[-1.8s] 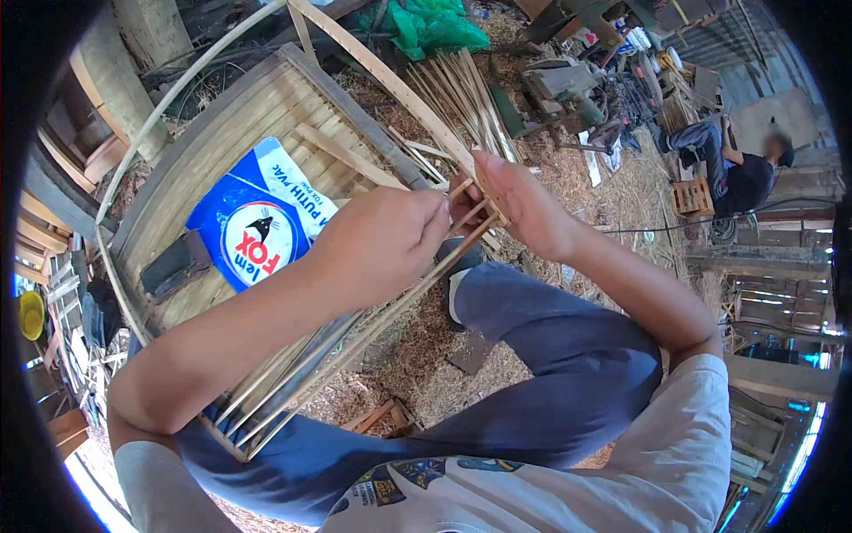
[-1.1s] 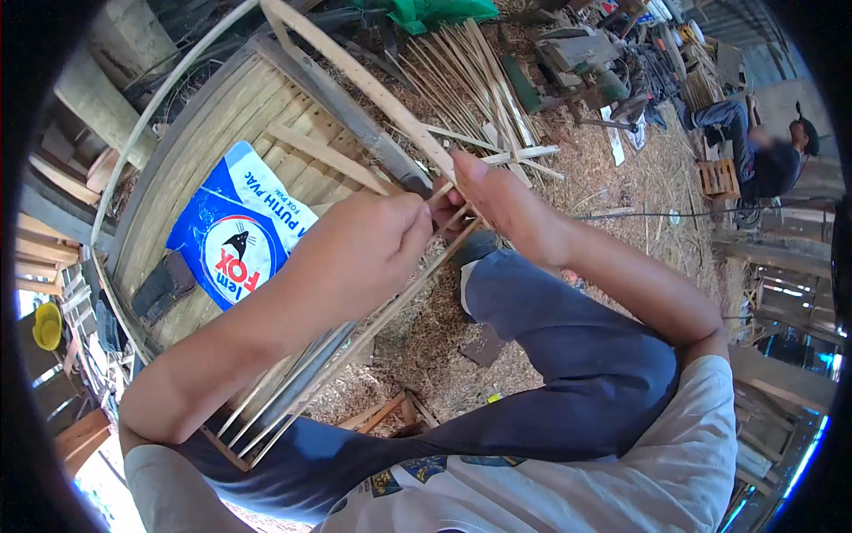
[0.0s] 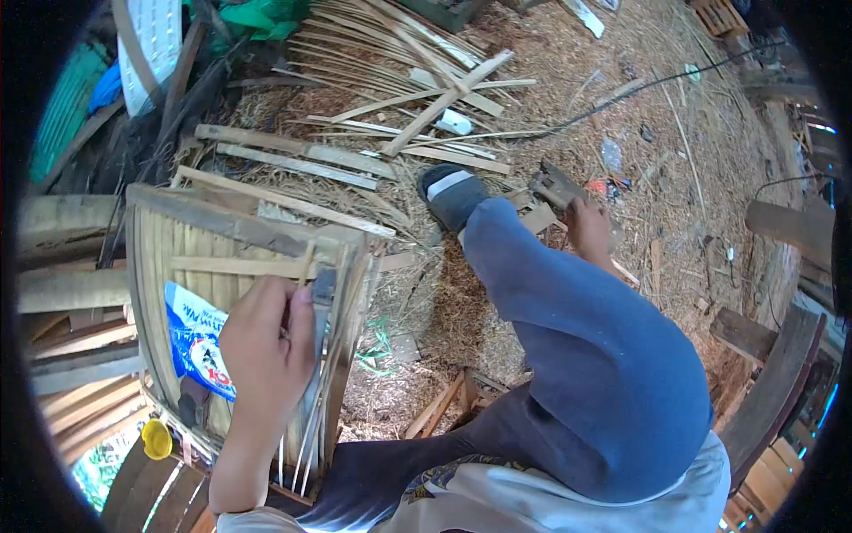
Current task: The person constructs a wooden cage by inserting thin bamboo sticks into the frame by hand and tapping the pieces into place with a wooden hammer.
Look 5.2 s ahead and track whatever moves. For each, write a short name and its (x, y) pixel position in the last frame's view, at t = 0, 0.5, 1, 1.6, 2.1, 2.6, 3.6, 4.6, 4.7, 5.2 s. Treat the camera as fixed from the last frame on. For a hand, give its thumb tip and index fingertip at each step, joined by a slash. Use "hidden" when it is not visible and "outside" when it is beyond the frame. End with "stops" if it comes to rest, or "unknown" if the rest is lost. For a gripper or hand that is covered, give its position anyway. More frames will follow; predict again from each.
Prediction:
wooden cage frame: (253, 333) (243, 332) (246, 324) (221, 337) (205, 408) (208, 388) (208, 398) (203, 404) (203, 405) (208, 392)
wooden-handled hammer: (567, 205) (418, 136) (382, 171) (360, 146) (263, 252) (323, 382) (282, 315) (289, 346) (293, 344) (301, 296)
thin bamboo stick: (286, 365) (281, 363) (276, 365) (276, 381) (257, 446) (278, 429) (270, 448) (268, 454) (267, 459) (279, 440)
left hand: (300, 291)/(293, 307) (297, 294)/(289, 308) (296, 297)/(287, 309) (326, 360)/(290, 336) (285, 446)/(265, 385) (286, 459)/(276, 372) (294, 463)/(272, 416) (300, 474)/(279, 429) (298, 483)/(282, 439) (329, 445)/(290, 418)
right hand: (572, 214)/(577, 203) (427, 186)/(440, 179) (372, 217)/(384, 195) (350, 228)/(372, 185) (287, 300)/(295, 253) (266, 341)/(282, 281) (295, 320)/(305, 274) (291, 332)/(291, 292) (292, 330)/(292, 291) (303, 307)/(305, 256)

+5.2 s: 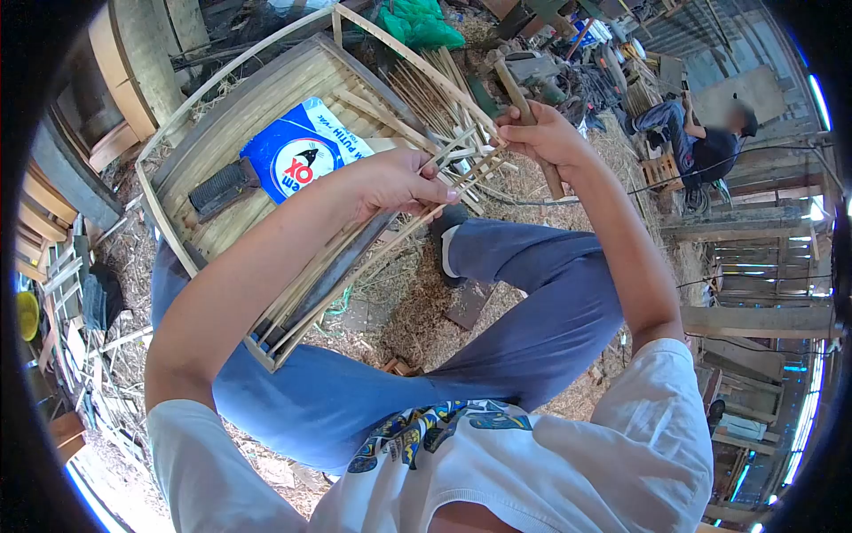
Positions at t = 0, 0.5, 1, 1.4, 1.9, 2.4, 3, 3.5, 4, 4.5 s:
wooden cage frame: (307, 163) (299, 183) (298, 180) (312, 167) (311, 168) (310, 168) stops
left hand: (458, 198)/(429, 182) (450, 190)/(443, 191) (452, 193)/(445, 195) (451, 185)/(441, 180) (451, 183)/(439, 179) (454, 183)/(437, 180) (436, 150)/(434, 168) (445, 157)/(436, 170) (443, 159)/(438, 175) (439, 161)/(434, 170)
right hand: (500, 130)/(513, 119) (498, 125)/(495, 113) (494, 130)/(494, 118) (495, 131)/(501, 121) stops

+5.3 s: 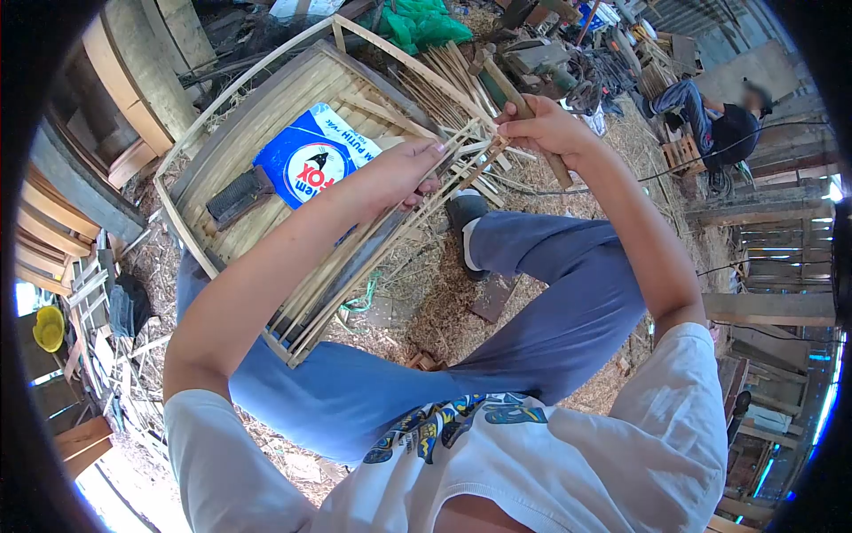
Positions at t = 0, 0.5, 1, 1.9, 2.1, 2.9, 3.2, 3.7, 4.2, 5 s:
left hand: (446, 148)/(454, 161) (446, 149)/(452, 162) (452, 155)/(446, 172) (453, 159)/(442, 177) (454, 161)/(444, 174) (452, 158)/(447, 174) (454, 159)/(446, 176) (459, 157)/(450, 174) (460, 153)/(453, 172) (471, 115)/(472, 77)

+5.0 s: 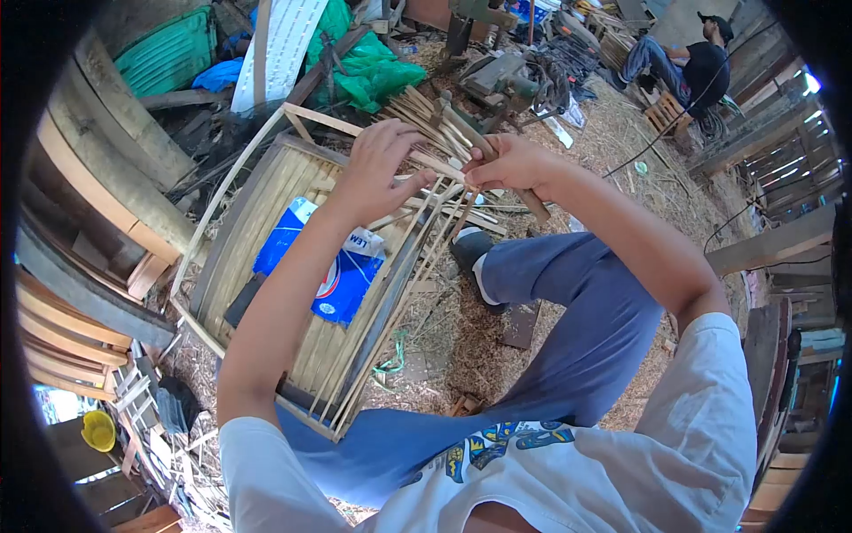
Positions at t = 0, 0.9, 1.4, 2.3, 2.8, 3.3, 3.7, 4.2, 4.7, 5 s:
wooden-handled hammer: (486, 149) (487, 155) (488, 155) (487, 154) (487, 153) (487, 154) (487, 153) (489, 152) (490, 155) (515, 143)
left hand: (429, 175)/(419, 136) (438, 174)/(445, 186) (435, 166)/(444, 183) (448, 185)/(439, 197) (442, 182)/(417, 177) (442, 185)/(428, 187) (440, 186)/(429, 187) (434, 171)/(416, 143) (418, 166)/(421, 153) (413, 174)/(429, 154)
right hand: (468, 180)/(477, 163) (466, 181)/(478, 164) (466, 182)/(476, 166) (468, 181)/(476, 167) (468, 181)/(477, 165) (468, 181)/(480, 165) (468, 182)/(477, 164) (470, 181)/(480, 165) (465, 171)/(470, 170) (498, 126)/(493, 151)

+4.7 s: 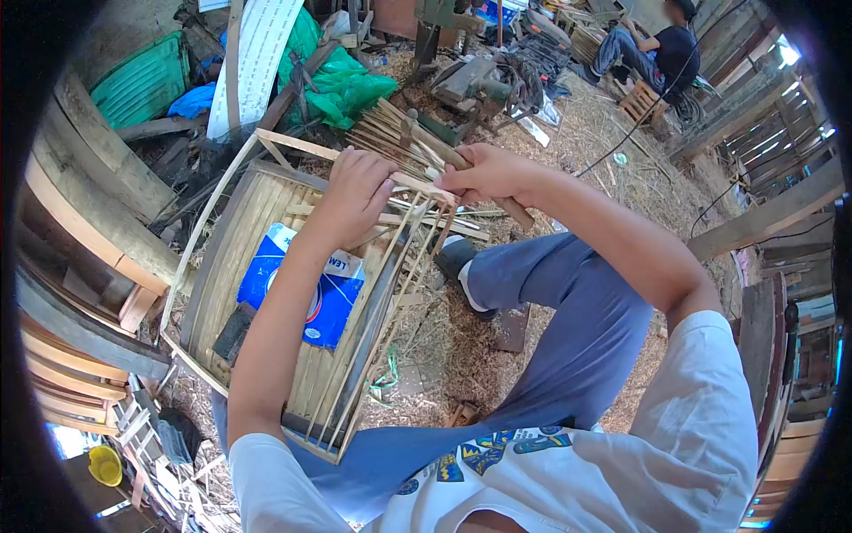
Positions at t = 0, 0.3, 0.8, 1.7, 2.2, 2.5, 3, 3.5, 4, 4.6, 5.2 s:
wooden-handled hammer: (462, 164) (485, 150) (510, 201) (514, 177) (508, 184) (527, 161) (505, 198) (532, 165) (502, 195) (522, 165) (521, 169)
left hand: (389, 183)/(392, 169) (385, 191)/(400, 170) (378, 193)/(394, 170) (379, 194)/(397, 169) (381, 196)/(399, 171) (378, 194)/(398, 168) (376, 192)/(395, 166) (373, 191)/(393, 162) stops
right hand: (438, 183)/(443, 181) (467, 135)/(464, 160) (517, 190)/(495, 204) (516, 169)/(492, 180) (516, 182)/(498, 195) (528, 156)/(510, 168) (514, 192)/(500, 207) (533, 154)/(515, 167) (514, 190)/(499, 201) (521, 166)/(502, 180) (523, 162)/(505, 178)

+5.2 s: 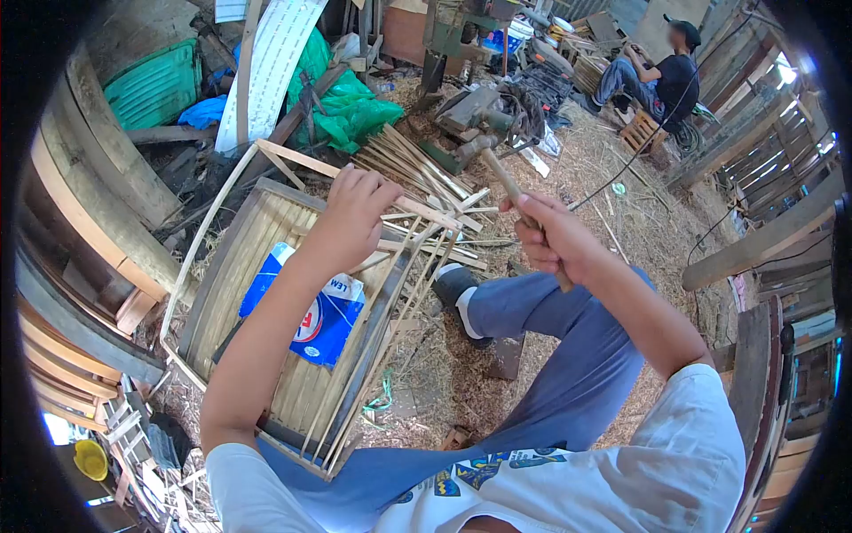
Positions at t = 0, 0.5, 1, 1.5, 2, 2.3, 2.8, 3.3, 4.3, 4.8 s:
wooden cage frame: (296, 297) (296, 297) (299, 299) (294, 316) (298, 307) (296, 302) (299, 302) (298, 304) (293, 311) (302, 311)
wooden-handled hammer: (519, 204) (517, 200) (512, 189) (465, 190) (471, 196) (469, 198) (470, 200) (472, 198) (468, 202) (473, 209)
thin bamboo stick: (358, 332) (360, 332) (358, 334) (351, 345) (355, 346) (357, 347) (358, 347) (360, 346) (348, 362) (355, 352)
left hand: (372, 220)/(395, 193) (369, 221)/(396, 195) (372, 214)/(396, 190) (372, 218)/(397, 192) (352, 306)/(351, 295) (374, 319)/(372, 329) (386, 331)/(380, 346) (389, 341)/(385, 345) (383, 375)/(377, 354) (381, 373)/(376, 353)
right hand: (521, 197)/(504, 212) (516, 213)/(499, 229) (507, 190)/(504, 208) (442, 188)/(440, 184) (446, 198)/(446, 194) (443, 220)/(453, 205) (444, 222)/(454, 206) (450, 220)/(456, 206) stops

